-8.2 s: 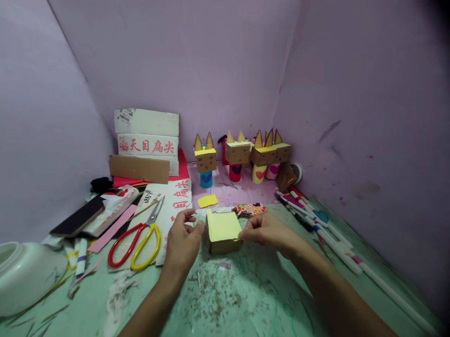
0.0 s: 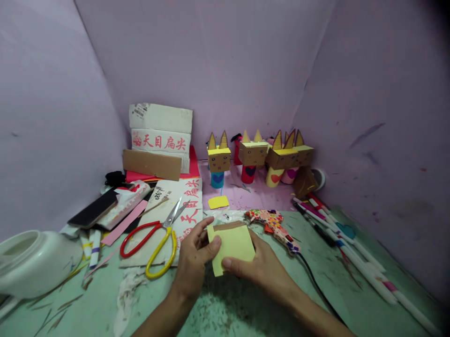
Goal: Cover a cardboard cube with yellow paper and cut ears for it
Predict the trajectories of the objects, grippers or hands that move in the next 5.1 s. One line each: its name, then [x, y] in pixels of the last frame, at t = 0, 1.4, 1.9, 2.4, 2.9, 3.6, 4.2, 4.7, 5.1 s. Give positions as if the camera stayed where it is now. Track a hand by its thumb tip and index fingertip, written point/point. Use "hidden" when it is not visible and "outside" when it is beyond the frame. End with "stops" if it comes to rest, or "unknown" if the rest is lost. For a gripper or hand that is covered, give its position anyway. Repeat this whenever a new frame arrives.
cardboard cube with pale yellow paper top: [233, 246] [232, 240] [241, 253] [238, 260] [240, 259] [254, 240] [253, 251] [248, 238] [242, 243]
scissors with red and yellow handles: [158, 238] [158, 238] [158, 238] [158, 238] [158, 238] [161, 230] [172, 235] [199, 244] [175, 236]
left hand: [220, 235]/[212, 217] [225, 229]/[215, 216] [234, 249]/[234, 224] [219, 237]/[219, 243] [202, 223]/[201, 222] [157, 239]/[160, 223] [192, 233]/[188, 215] [216, 236]/[199, 219] [192, 220]/[183, 214]
right hand: [226, 262]/[224, 232] [238, 234]/[232, 220] [239, 237]/[230, 226] [232, 248]/[235, 225] [236, 246]/[234, 225] [252, 229]/[247, 219] [252, 222]/[241, 227] [243, 244]/[246, 205] [238, 254]/[262, 210]

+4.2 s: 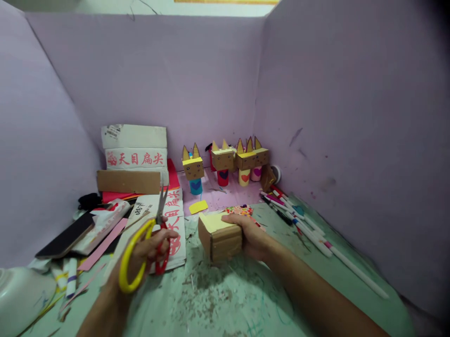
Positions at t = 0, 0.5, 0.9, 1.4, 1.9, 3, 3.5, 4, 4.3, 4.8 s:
cardboard cube with pale yellow paper top: [220, 237] [213, 226] [206, 228] [207, 239] [206, 239] [203, 240] [197, 237] [196, 235] [202, 227] [213, 218]
scissors with red and yellow handles: [152, 239] [177, 242] [154, 239] [169, 242] [165, 243] [169, 239] [162, 241] [166, 239] [170, 238] [182, 244]
left hand: [170, 233]/[167, 221] [191, 233]/[178, 223] [169, 223]/[162, 220] [187, 232]/[177, 224] [188, 236]/[186, 227] [189, 233]/[188, 219] [186, 230]/[184, 212] [187, 230]/[190, 217] [187, 229]/[188, 217] [195, 232]/[195, 225]
right hand: [224, 217]/[216, 223] [215, 235]/[217, 204] [213, 245]/[224, 203] [210, 234]/[204, 218] [214, 252]/[205, 213] [203, 265]/[212, 207] [207, 255]/[211, 212] [207, 256]/[209, 242] [198, 267]/[214, 214] [214, 230]/[221, 205]

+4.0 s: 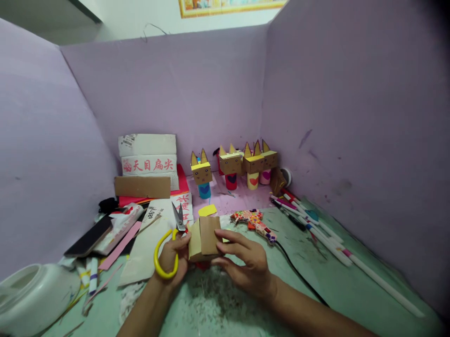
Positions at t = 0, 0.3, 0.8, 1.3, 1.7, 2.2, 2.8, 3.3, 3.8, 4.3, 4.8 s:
cardboard cube with pale yellow paper top: [205, 239] [211, 230] [222, 222] [215, 231] [229, 213] [243, 204] [237, 210] [236, 211] [228, 215] [242, 198] [233, 206]
scissors with red and yellow handles: [177, 242] [180, 241] [192, 247] [174, 241] [180, 242] [196, 248] [198, 245] [196, 245] [177, 244] [208, 277] [213, 276]
left hand: [196, 233]/[200, 221] [196, 233]/[198, 220] [204, 236]/[204, 229] [195, 236]/[185, 223] [194, 237]/[191, 224] [202, 254]/[203, 229] [197, 251]/[203, 229] [192, 251]/[200, 229] [193, 233]/[190, 231] [215, 284]/[228, 282] [215, 280]/[233, 272]
right hand: [216, 260]/[218, 245] [208, 270]/[222, 218] [223, 234]/[229, 210] [225, 239]/[221, 214] [232, 229]/[239, 199] [238, 222]/[254, 190] [233, 230]/[246, 198] [233, 231]/[246, 199] [229, 232]/[240, 201] [237, 215]/[256, 190] [232, 227]/[247, 195]

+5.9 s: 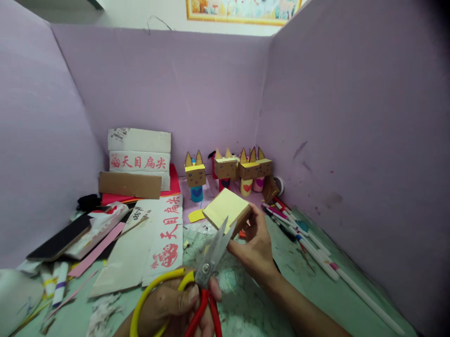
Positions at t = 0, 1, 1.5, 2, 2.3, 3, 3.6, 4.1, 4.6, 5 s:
cardboard cube with pale yellow paper top: [227, 213] [228, 213] [227, 213] [224, 215] [209, 232] [187, 244] [203, 247] [205, 248] stops
scissors with red and yellow handles: [197, 286] [196, 285] [195, 286] [149, 247] [121, 245] [113, 256] stops
left hand: [199, 287]/[211, 299] [197, 285]/[216, 304] [200, 287]/[216, 307] [163, 244]/[162, 243] [126, 247]/[121, 240] [182, 249]/[185, 227] [203, 263]/[189, 223] [209, 270]/[196, 226] [207, 275]/[200, 234] [207, 273]/[197, 225]
right hand: [225, 236]/[243, 205] [225, 237]/[244, 206] [225, 238]/[244, 206] [222, 232]/[238, 205] [209, 254]/[223, 221] [213, 254]/[216, 232] [207, 249]/[212, 236] [210, 272]/[209, 221] [210, 270]/[208, 229] [208, 283]/[206, 221]

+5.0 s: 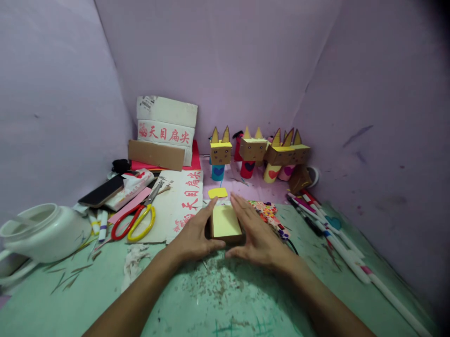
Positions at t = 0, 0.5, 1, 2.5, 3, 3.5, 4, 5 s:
cardboard cube with pale yellow paper top: [226, 224] [226, 224] [225, 222] [217, 211] [232, 221] [230, 219] [226, 218] [243, 222]
left hand: [226, 244]/[218, 199] [224, 242]/[220, 205] [222, 244]/[216, 205] [211, 222]/[201, 191] [220, 221]/[212, 201] [225, 227]/[213, 200] [228, 229]/[215, 198] [218, 237]/[211, 193]
right hand: [225, 252]/[229, 197] [221, 242]/[233, 214] [223, 242]/[229, 209] [243, 225]/[244, 197] [239, 231]/[230, 207] [240, 229]/[233, 204] [234, 233]/[237, 200] [272, 236]/[238, 205]

